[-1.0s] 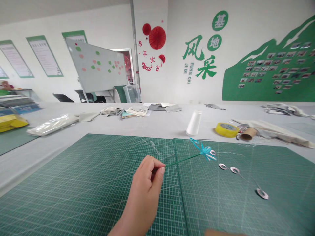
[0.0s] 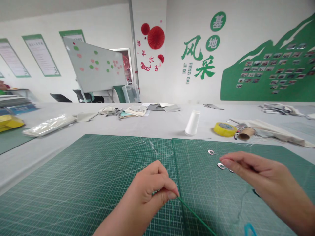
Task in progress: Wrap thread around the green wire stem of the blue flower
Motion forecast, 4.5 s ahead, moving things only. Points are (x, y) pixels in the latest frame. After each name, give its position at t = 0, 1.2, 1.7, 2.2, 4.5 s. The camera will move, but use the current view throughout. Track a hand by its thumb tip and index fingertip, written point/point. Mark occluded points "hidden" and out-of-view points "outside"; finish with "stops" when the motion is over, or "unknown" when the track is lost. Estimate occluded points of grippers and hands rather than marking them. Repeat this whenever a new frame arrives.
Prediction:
blue flower with green wire stem: (209, 229) (192, 155) (183, 158) (214, 219) (211, 207)
thin green thread: (242, 206) hidden hidden (261, 217) (267, 220)
left hand: (172, 189)/(179, 201) (154, 164)/(158, 170) (159, 173)/(169, 171) (170, 188)/(181, 199) (169, 186)/(179, 194)

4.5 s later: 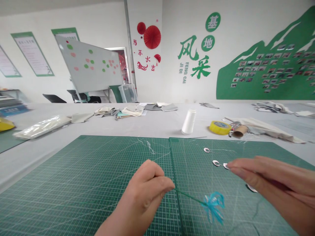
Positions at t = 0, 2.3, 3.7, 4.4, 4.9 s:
blue flower with green wire stem: (204, 203) (200, 198) (210, 168) (210, 178) (200, 172)
thin green thread: (256, 213) (248, 214) hidden (232, 216) (229, 213)
left hand: (164, 185)/(174, 193) (164, 185)/(177, 193) (164, 164)/(162, 170) (170, 175)/(172, 182) (168, 176)/(170, 185)
right hand: (234, 167)/(225, 167) (229, 175)/(224, 175) (200, 188)/(194, 173) (172, 180)/(168, 178) (171, 179)/(170, 184)

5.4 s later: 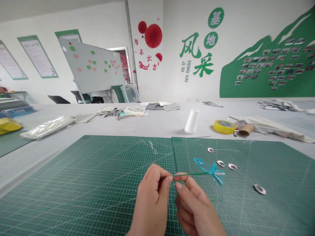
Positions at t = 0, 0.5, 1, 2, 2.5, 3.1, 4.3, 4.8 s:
blue flower with green wire stem: (203, 174) (208, 174) (209, 169) (200, 162) (198, 180) (197, 215) (183, 144) (181, 154)
thin green thread: (229, 206) (223, 197) (220, 198) (214, 199) (225, 198) (237, 197) hidden hidden
left hand: (167, 175)/(171, 184) (173, 179)/(178, 188) (158, 175)/(167, 170) (167, 179)/(166, 191) (167, 182)/(167, 199) (179, 200)/(183, 213) (154, 157)/(155, 163) (156, 165)/(162, 168)
right hand: (177, 179)/(173, 183) (183, 176)/(183, 188) (182, 175)/(181, 187) (174, 197)/(167, 204) unknown

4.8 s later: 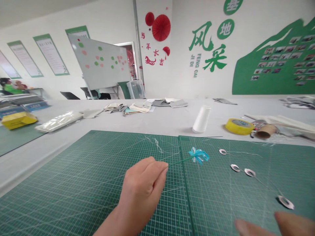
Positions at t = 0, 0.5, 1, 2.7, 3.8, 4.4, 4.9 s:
blue flower with green wire stem: (191, 157) (203, 189) (210, 234) (209, 199) (202, 148) (193, 156) (229, 235)
thin green thread: hidden (256, 211) (230, 199) (274, 224) hidden hidden (270, 234)
left hand: (163, 168)/(169, 172) (165, 181)/(170, 193) (193, 216)/(193, 225) (167, 189)/(180, 199) (163, 162)/(164, 169) (166, 176)/(174, 182) (175, 199)/(185, 216)

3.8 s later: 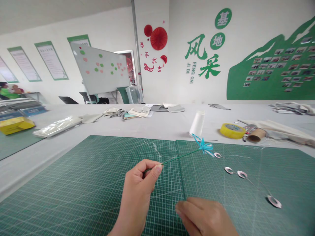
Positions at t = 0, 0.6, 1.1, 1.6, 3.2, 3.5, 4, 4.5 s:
blue flower with green wire stem: (195, 151) (187, 158) (217, 225) (205, 229) (213, 205) (202, 230) outside (227, 192)
thin green thread: hidden hidden (250, 221) hidden (255, 218) (243, 213) (217, 210) (220, 214)
left hand: (161, 164)/(162, 170) (163, 176)/(171, 182) (172, 197)/(180, 211) (183, 203)/(183, 212) (174, 198)/(185, 210) (182, 207)/(188, 221) (183, 197)/(184, 204) (169, 175)/(169, 184)

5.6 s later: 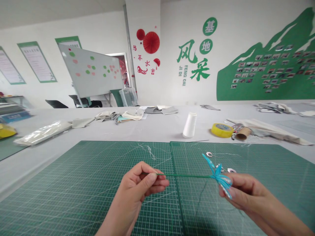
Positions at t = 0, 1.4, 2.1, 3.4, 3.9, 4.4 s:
blue flower with green wire stem: (206, 176) (213, 185) (211, 189) (198, 174) (191, 174) (196, 222)
thin green thread: (199, 202) (208, 200) (237, 208) hidden hidden (240, 214)
left hand: (160, 171)/(157, 177) (164, 174)/(161, 180) (168, 177)/(164, 184) (161, 177)/(164, 182) (155, 184)/(166, 182) (167, 196)/(174, 209)
right hand: (224, 187)/(225, 199) (227, 169)/(224, 176) (283, 194)/(270, 197) unknown

